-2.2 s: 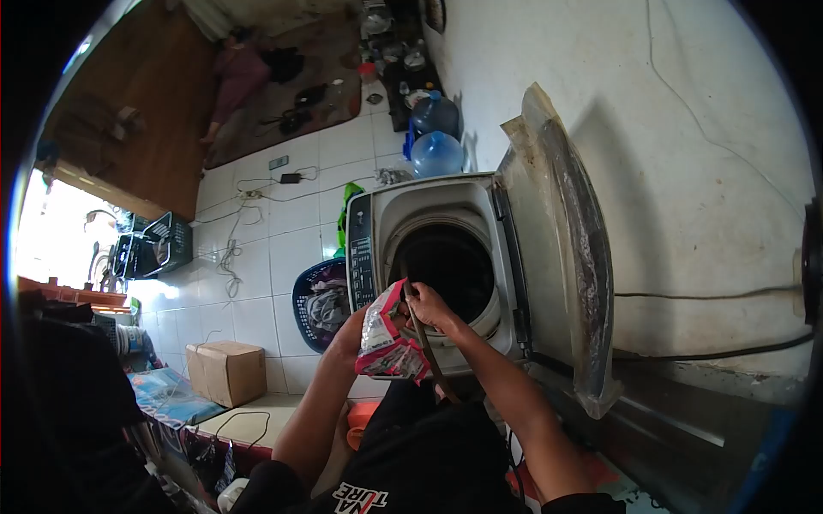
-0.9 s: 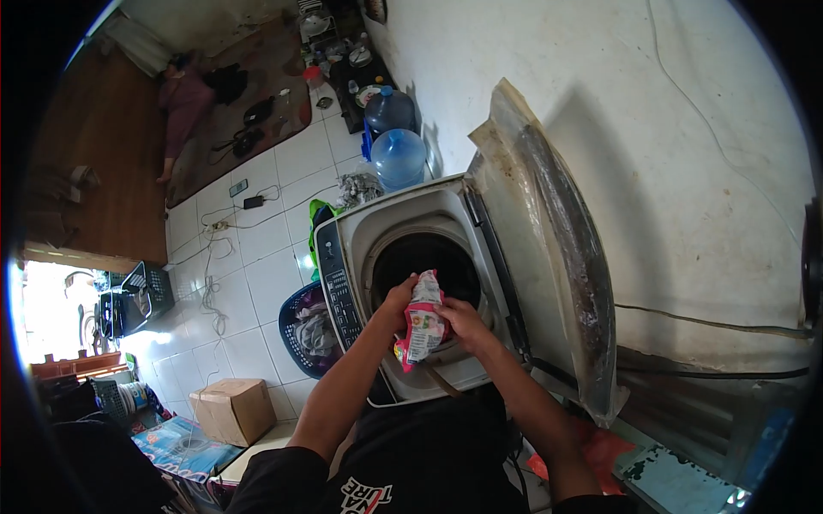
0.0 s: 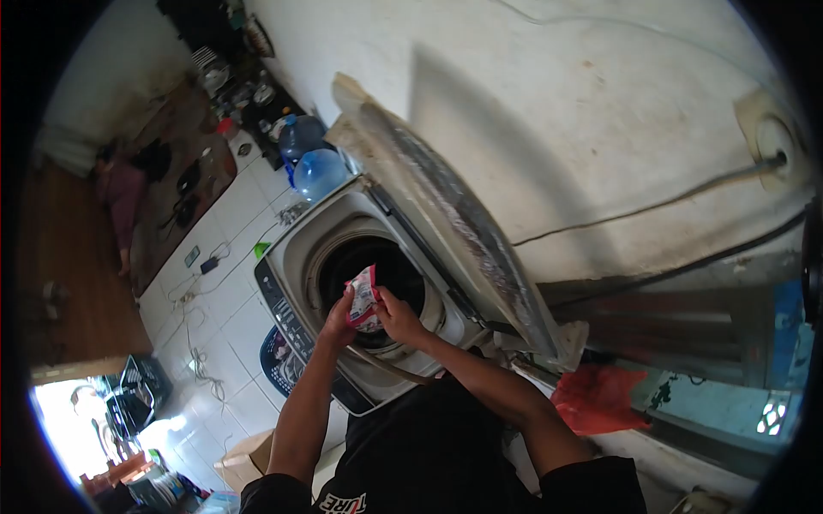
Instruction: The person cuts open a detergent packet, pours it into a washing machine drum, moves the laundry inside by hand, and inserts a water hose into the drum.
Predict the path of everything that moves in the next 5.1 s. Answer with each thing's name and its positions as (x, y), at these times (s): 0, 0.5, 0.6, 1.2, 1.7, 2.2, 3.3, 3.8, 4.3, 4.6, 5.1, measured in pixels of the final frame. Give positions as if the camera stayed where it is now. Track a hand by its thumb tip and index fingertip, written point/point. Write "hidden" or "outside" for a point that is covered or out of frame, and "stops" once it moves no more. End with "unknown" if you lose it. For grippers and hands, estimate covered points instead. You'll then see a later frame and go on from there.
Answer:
pink detergent sachet strip: (363, 296) (379, 300) (376, 301) (374, 309) (375, 314) (382, 315) (392, 328) stops
dark-handled scissors: hidden hidden hidden hidden hidden hidden (446, 361) (443, 351) (441, 350) (429, 346) (420, 339)
left hand: (348, 284)/(369, 285) (377, 304)/(382, 292) (373, 300)/(378, 291) (373, 304)/(366, 282) (376, 310)/(357, 284) (380, 312)/(358, 283) (391, 336)/(400, 311) (391, 342)/(402, 317) (392, 344)/(404, 320) (392, 345)/(404, 322) (389, 336)/(400, 317)
right hand: (375, 302)/(374, 286) (478, 372)/(466, 362) (518, 368)/(508, 364) (499, 305)/(496, 288) (482, 285)/(480, 265) (483, 289)/(489, 279) (456, 367)/(463, 371) (445, 350)/(453, 359) (437, 353)/(445, 355) (429, 351)/(436, 354) (412, 339)/(422, 349)

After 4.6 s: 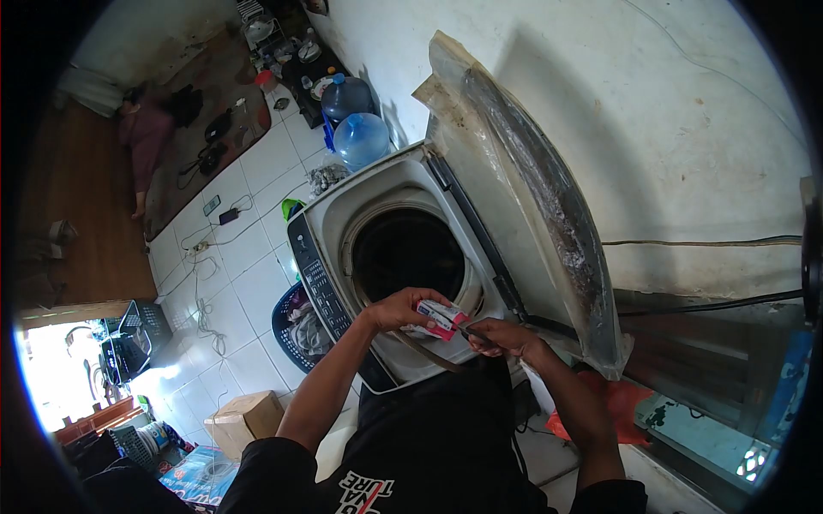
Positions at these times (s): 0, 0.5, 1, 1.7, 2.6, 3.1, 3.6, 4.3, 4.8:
pink detergent sachet strip: (438, 317) (434, 314) (429, 298) (418, 288) (425, 302) (398, 291) (364, 281) outside outside
single pink detergent sachet: hidden hidden hidden hidden hidden (446, 280) (405, 309) (408, 280) (403, 292)
brown water hose: (419, 350) (419, 348) (416, 348) (421, 354) (417, 354) (409, 354) (408, 338) (457, 330) (453, 341)
dark-handled scissors: (471, 333) (464, 324) (493, 373) hidden hidden hidden hidden hidden hidden
left hand: (435, 326)/(449, 305) (434, 317)/(447, 298) (428, 301)/(436, 282) (420, 287)/(418, 266) (425, 303)/(430, 281) (393, 282)/(379, 250) (362, 279)/(347, 256) outside outside
right hand: (470, 338)/(477, 341) (456, 323)/(463, 335) (510, 386)/(514, 383) (556, 302)/(562, 292) (449, 293)/(443, 269) (455, 289)/(457, 287) (414, 317)/(409, 321) (412, 275)/(415, 294) (404, 283)/(404, 299)

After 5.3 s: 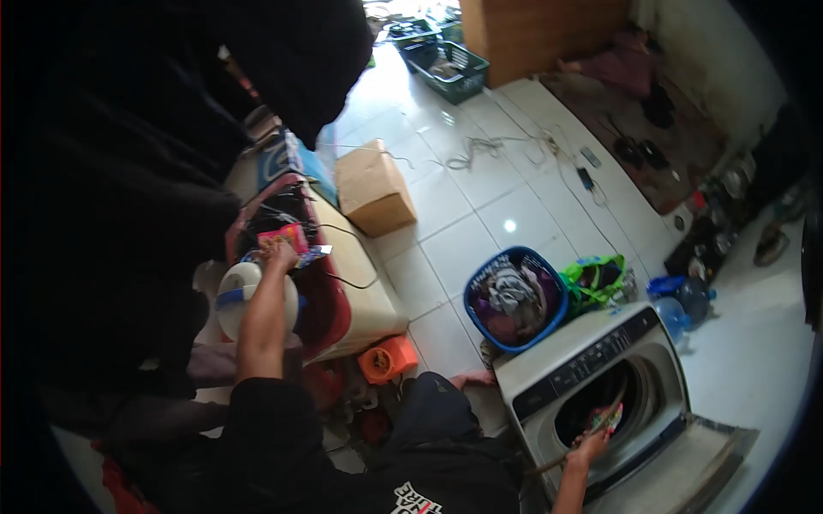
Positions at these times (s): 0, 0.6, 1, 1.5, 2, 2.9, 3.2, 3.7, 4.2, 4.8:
single pink detergent sachet: (604, 419) (615, 425) (608, 424) (622, 430) (589, 419) (610, 408) (616, 408) (582, 427) (591, 416) (607, 402)
brown water hose: (556, 463) (586, 440) (572, 433) (565, 417) (564, 417) (564, 417) (565, 417) (564, 418) stops
left hand: (295, 243)/(275, 232) (605, 424)/(602, 408) (609, 405)/(596, 402) (602, 394)/(598, 395) stops
right hand: (608, 424)/(602, 420) (615, 431)/(605, 425) (611, 437)/(602, 438) (630, 428)/(626, 427) (584, 429)/(599, 417) (600, 427)/(614, 409) (610, 421)/(621, 408) (572, 440)/(574, 429) (591, 412)/(588, 415) (612, 405)/(608, 408)

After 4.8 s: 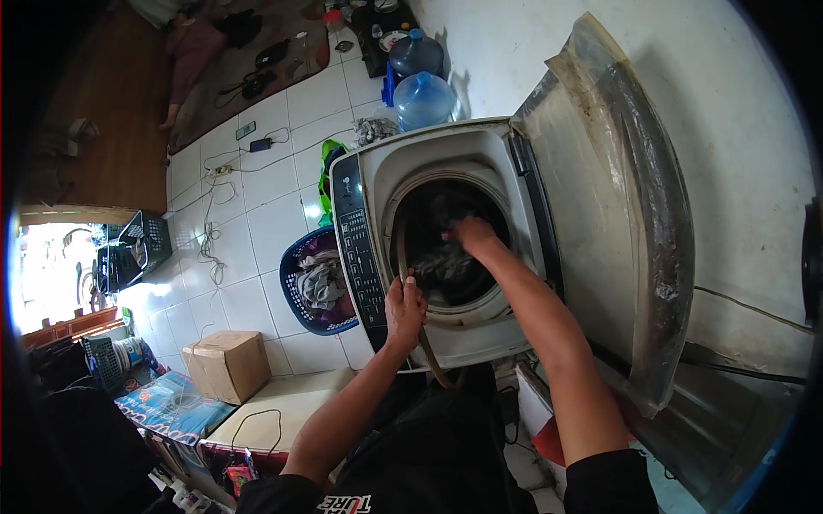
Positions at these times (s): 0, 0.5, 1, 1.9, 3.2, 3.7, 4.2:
single pink detergent sachet: (450, 234) (432, 221) (443, 245) (467, 253) (458, 238) (459, 250) (557, 434)
right hand: (455, 230)/(460, 232) (429, 224)/(438, 218) (445, 238)/(450, 236) (477, 243)/(473, 238) (464, 236)/(463, 236) (470, 242)/(468, 234) (575, 437)/(573, 423)

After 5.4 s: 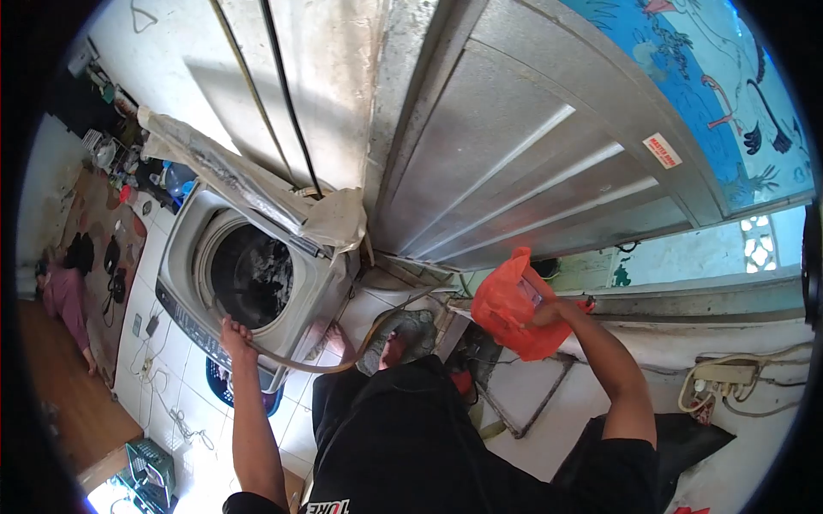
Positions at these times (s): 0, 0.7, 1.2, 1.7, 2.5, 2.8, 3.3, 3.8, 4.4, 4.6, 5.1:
brown water hose: (266, 353) (272, 333) (267, 324) (266, 324) (235, 244) (229, 258) (253, 257) (262, 288) (260, 281) (263, 278) (258, 290)
dark wet laundry: (256, 274) (256, 274) (256, 274) (256, 274) (256, 274) (273, 278) (272, 277) (277, 279) (269, 282) stops
left hand: (226, 313)/(230, 318) (231, 292)/(237, 292) (228, 289)/(236, 283) (231, 298)/(239, 293) (250, 282)/(268, 278) (247, 266)/(252, 261) (255, 248)/(260, 243) (262, 285)/(268, 284) (241, 293)/(247, 290) stops
right hand: (518, 313)/(530, 308) (448, 465)/(438, 429) unknown

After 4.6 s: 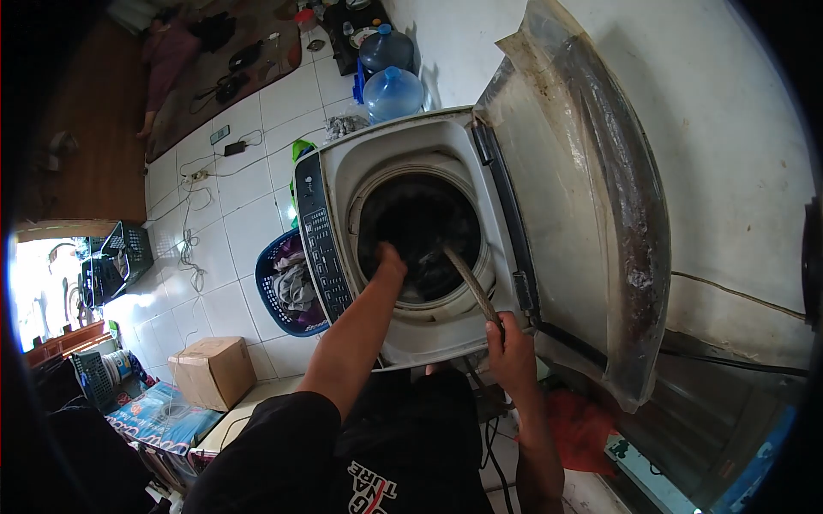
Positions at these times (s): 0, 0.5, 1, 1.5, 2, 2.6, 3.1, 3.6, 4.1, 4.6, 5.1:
brown water hose: (487, 308) (473, 315) (479, 313) (491, 303) (479, 310) (458, 303) (478, 290) (480, 285) (479, 296) (480, 302) (486, 296)
left hand: (381, 237)/(388, 235) (378, 232)/(386, 228) (392, 235)/(398, 233) (389, 237)/(397, 234) (385, 232)/(391, 228) (390, 227)/(392, 226) (405, 239)/(408, 239) (422, 277)/(430, 271) (431, 290)/(431, 286) (428, 288)/(430, 285) (420, 280)/(422, 277)
right hand: (490, 321)/(495, 318) (474, 324)/(481, 322) (481, 322)/(488, 320) (489, 309)/(498, 308) (479, 317)/(486, 317) (459, 310)/(465, 311) (474, 293)/(484, 289) (474, 291)/(486, 289) (477, 302)/(487, 298) (480, 306)/(488, 298) (484, 302)/(493, 298)

